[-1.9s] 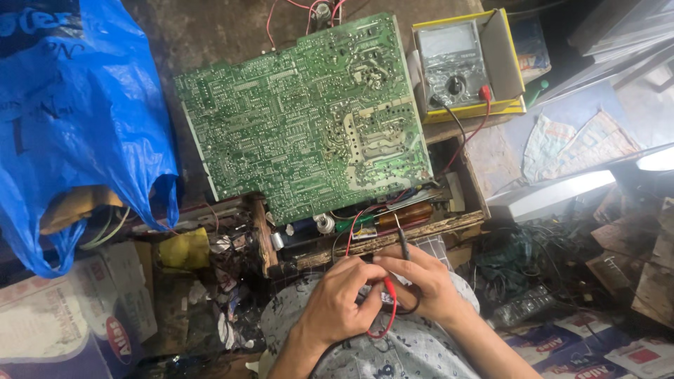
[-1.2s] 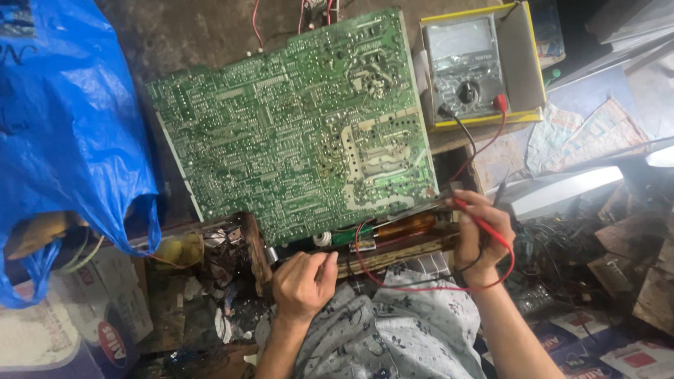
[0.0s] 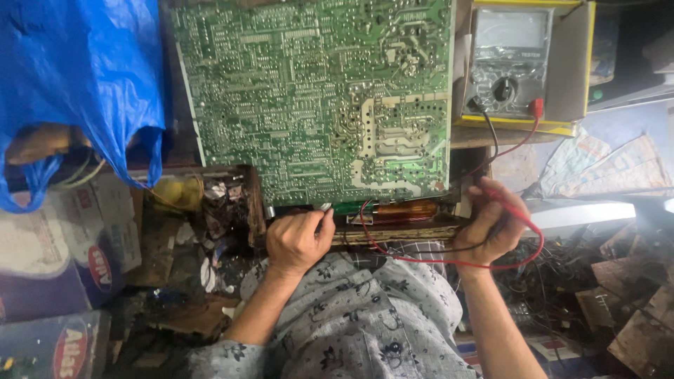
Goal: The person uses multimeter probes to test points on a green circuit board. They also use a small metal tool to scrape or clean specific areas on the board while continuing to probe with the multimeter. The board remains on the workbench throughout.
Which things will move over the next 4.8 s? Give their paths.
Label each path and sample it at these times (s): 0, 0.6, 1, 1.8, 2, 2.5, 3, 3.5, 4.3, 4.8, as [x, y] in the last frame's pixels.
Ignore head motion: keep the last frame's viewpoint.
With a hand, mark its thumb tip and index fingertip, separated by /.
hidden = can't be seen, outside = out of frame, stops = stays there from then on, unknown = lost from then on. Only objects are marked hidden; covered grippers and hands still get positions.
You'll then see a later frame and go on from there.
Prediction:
red multimeter probe: [499, 200] [492, 225] [335, 278] [265, 250] [259, 231] [265, 223] [257, 225] [257, 225] [251, 223] [318, 331]
black multimeter probe: [501, 219] [434, 232] [382, 242] [456, 262] [513, 237] [491, 204] [495, 204] [494, 202] [493, 200] [413, 261]
left hand: [329, 211]/[320, 216] [330, 217]/[319, 223] [331, 297]/[320, 247] [282, 245]/[284, 243] [277, 228]/[277, 232] [275, 230]/[281, 229] [270, 230]/[276, 233] [267, 237]/[276, 234] [267, 229]/[275, 233] [342, 329]/[351, 288]
right hand: [500, 204]/[499, 189] [498, 235]/[502, 224] [348, 274]/[353, 265] [442, 242]/[437, 228] [520, 219]/[508, 202] [481, 193]/[483, 187] [490, 198]/[484, 186] [484, 196]/[483, 186] [488, 195]/[476, 186] [369, 312]/[385, 267]

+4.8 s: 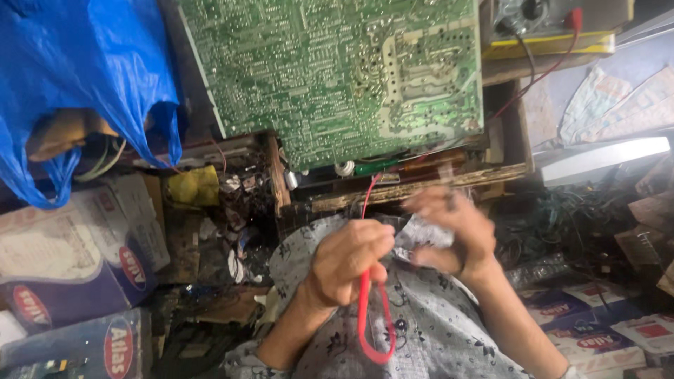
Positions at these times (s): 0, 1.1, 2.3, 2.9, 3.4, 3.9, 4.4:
red multimeter probe: [365, 282] [290, 255] [307, 217] [315, 219] stops
black multimeter probe: [452, 205] [545, 244] [312, 225] hidden hidden hidden hidden
left hand: [390, 277]/[393, 236] [293, 266]/[282, 239] [332, 206]/[326, 208] [338, 207]/[334, 208] [340, 207]/[339, 208] stops
right hand: [411, 263]/[423, 215] [504, 290]/[500, 236] [458, 162]/[454, 161] [440, 153]/[440, 144] [441, 162]/[434, 154] [436, 176]/[434, 159] [428, 161]/[435, 154]

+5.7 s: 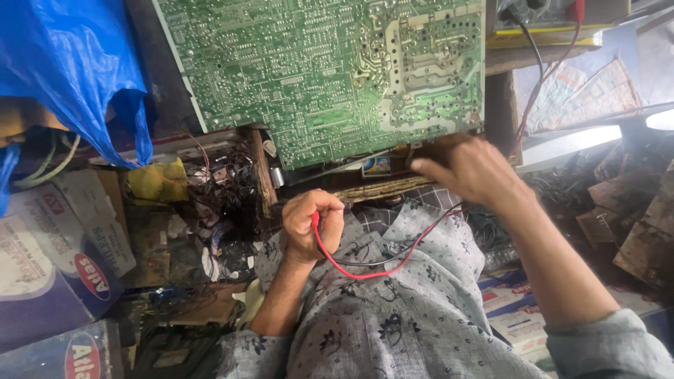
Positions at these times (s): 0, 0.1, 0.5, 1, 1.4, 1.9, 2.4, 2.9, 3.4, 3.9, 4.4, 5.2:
red multimeter probe: [315, 219] [314, 218] [302, 212] [313, 215] [332, 168] [369, 122] [346, 139] [328, 149] [299, 105] outside outside outside
black multimeter probe: hidden hidden hidden hidden hidden [373, 140] [356, 153] [327, 170] [282, 122] [334, 17] outside [390, 7]
flat metal scraper blade: hidden hidden hidden hidden [512, 126] [418, 116] [476, 123] [482, 186] [446, 139] [513, 115] [557, 74] [516, 48]
left hand: [336, 205]/[335, 206] [334, 203]/[335, 205] [324, 201]/[327, 202] [341, 202]/[343, 202] [380, 153]/[388, 144] [415, 120]/[415, 118] [393, 131]/[392, 133] [395, 160]/[397, 146] [328, 91]/[368, 103] outside outside outside
right hand: [420, 164]/[434, 163] [410, 178]/[422, 166] [411, 201]/[429, 169] [425, 191]/[428, 161] [517, 124]/[527, 118] [431, 136]/[440, 134] [473, 127]/[478, 120] [483, 151]/[455, 143] [460, 142]/[451, 124] [492, 85]/[506, 52] [545, 17]/[494, 28] [479, 16]/[499, 3]

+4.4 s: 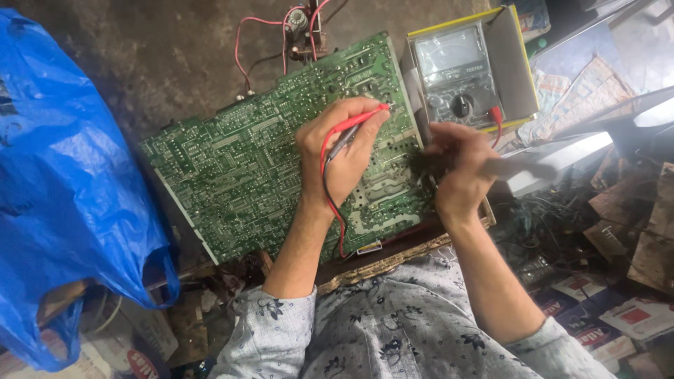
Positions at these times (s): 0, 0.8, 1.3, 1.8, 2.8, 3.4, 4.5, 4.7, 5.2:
red multimeter probe: [360, 118] [357, 126] [355, 127] [358, 150] [346, 140] stops
black multimeter probe: [342, 141] [344, 151] [342, 152] [346, 176] [333, 168] stops
flat metal scraper blade: [495, 166] [457, 148] [458, 147] [449, 164] [452, 162] [471, 162] [430, 185] [430, 186] [423, 191]
left hand: [384, 114]/[373, 105] [378, 116]/[367, 108] [376, 116]/[367, 110] [382, 138]/[371, 130] [370, 132]/[355, 128] stops
right hand: [471, 129]/[437, 130] [421, 128]/[434, 116] [422, 126]/[435, 115] [413, 148]/[430, 135] [414, 142]/[427, 135] [434, 144]/[451, 133] [404, 160]/[414, 155] [401, 161]/[413, 153] [398, 163]/[405, 158]

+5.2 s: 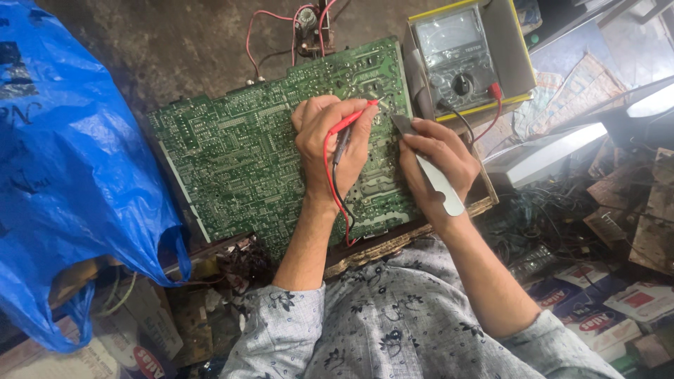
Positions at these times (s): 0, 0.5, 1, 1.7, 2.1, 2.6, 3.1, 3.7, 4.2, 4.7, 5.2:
flat metal scraper blade: [429, 166] [429, 158] [430, 163] [430, 163] [427, 163] [432, 159] [429, 136] [423, 132] [426, 134] [427, 129] [459, 107]
right hand: [404, 140]/[411, 134] [407, 138]/[413, 132] [407, 138]/[414, 132] [407, 138]/[413, 132] [406, 139]/[411, 133] [411, 132]/[417, 126] [409, 110]/[416, 102] [406, 110]/[413, 100] [409, 109]/[416, 99] [410, 105]/[417, 95] [435, 92]/[434, 81]

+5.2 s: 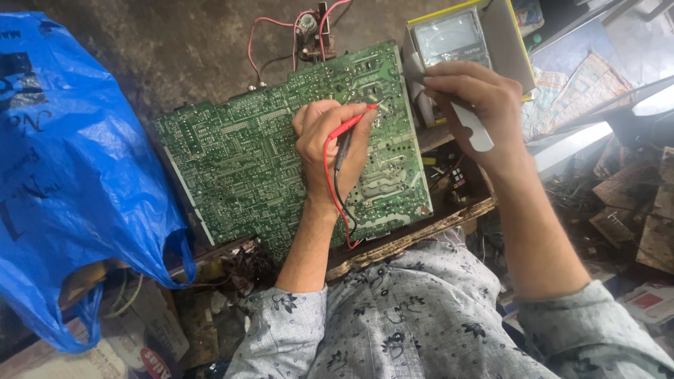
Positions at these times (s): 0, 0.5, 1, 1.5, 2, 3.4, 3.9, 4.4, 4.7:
flat metal scraper blade: [458, 108] [457, 125] [441, 139] [435, 138] [435, 136] [425, 108] [428, 110] [437, 111] [435, 107]
right hand: [434, 94]/[432, 83] [438, 112]/[428, 97] [424, 123]/[425, 107] [418, 125]/[421, 107] [416, 124]/[421, 105] [418, 88]/[417, 75] [420, 91]/[422, 77] [428, 86]/[432, 69] [417, 84]/[424, 72]

